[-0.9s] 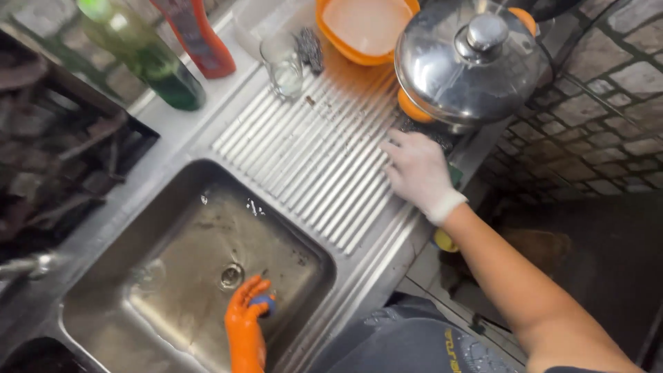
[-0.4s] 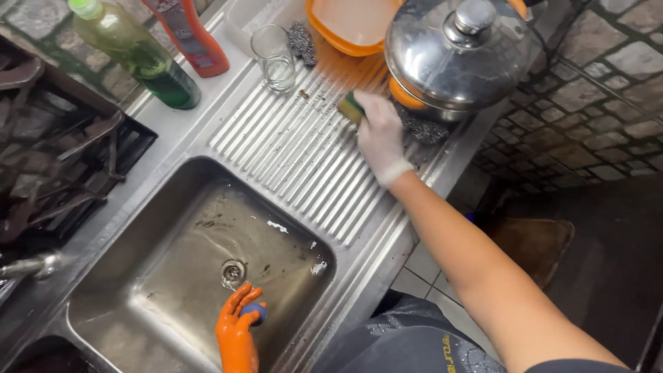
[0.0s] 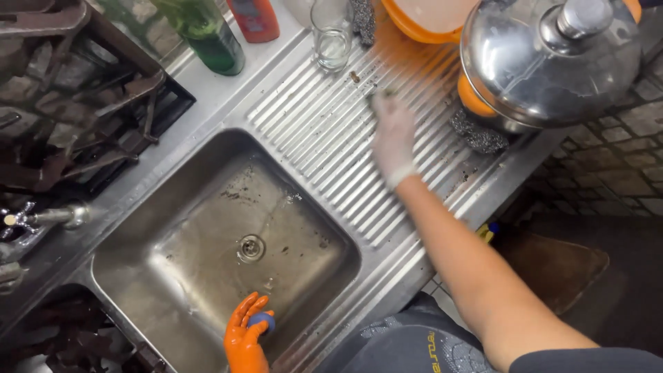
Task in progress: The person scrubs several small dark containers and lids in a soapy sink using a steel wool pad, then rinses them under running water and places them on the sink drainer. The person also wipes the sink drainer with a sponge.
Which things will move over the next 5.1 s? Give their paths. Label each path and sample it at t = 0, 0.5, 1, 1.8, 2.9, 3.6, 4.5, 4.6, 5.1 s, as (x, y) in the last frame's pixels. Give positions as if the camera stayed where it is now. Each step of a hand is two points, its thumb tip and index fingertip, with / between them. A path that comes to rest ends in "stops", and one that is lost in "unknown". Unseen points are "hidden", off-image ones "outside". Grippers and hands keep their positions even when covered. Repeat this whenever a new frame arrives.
green and yellow sponge: (382, 100) (402, 62) (289, 172) (309, 217) (494, 184) (393, 197) (298, 220) (330, 150) (251, 174)
small round blue cap: (261, 323) (257, 308) (258, 314) (271, 334) outside outside (242, 320) (242, 309) (252, 300)
left hand: (265, 325)/(254, 295) (262, 311)/(253, 282) (263, 316)/(253, 286) (274, 337)/(267, 305) outside/(230, 357) outside/(199, 364) (245, 322)/(230, 296) (246, 311)/(231, 286) (255, 303)/(241, 278)
right hand: (387, 123)/(372, 108) (414, 81)/(403, 57) (290, 178)/(292, 175) (330, 228)/(308, 217) (493, 198)/(489, 177) (386, 214)/(379, 192) (320, 213)/(288, 214) (341, 148)/(320, 147) (268, 159)/(252, 170)

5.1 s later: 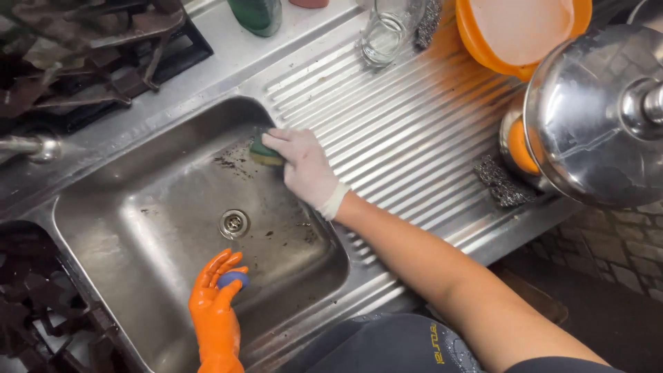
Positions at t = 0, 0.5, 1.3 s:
green and yellow sponge: (266, 151) (230, 94) (305, 124)
small round blue cap: (233, 281) (218, 285) (184, 325)
left hand: (236, 284)/(226, 255) (224, 285)/(213, 258) (190, 324)/(168, 304)
right hand: (289, 140)/(270, 148) (262, 107)/(231, 81) (326, 138)/(301, 113)

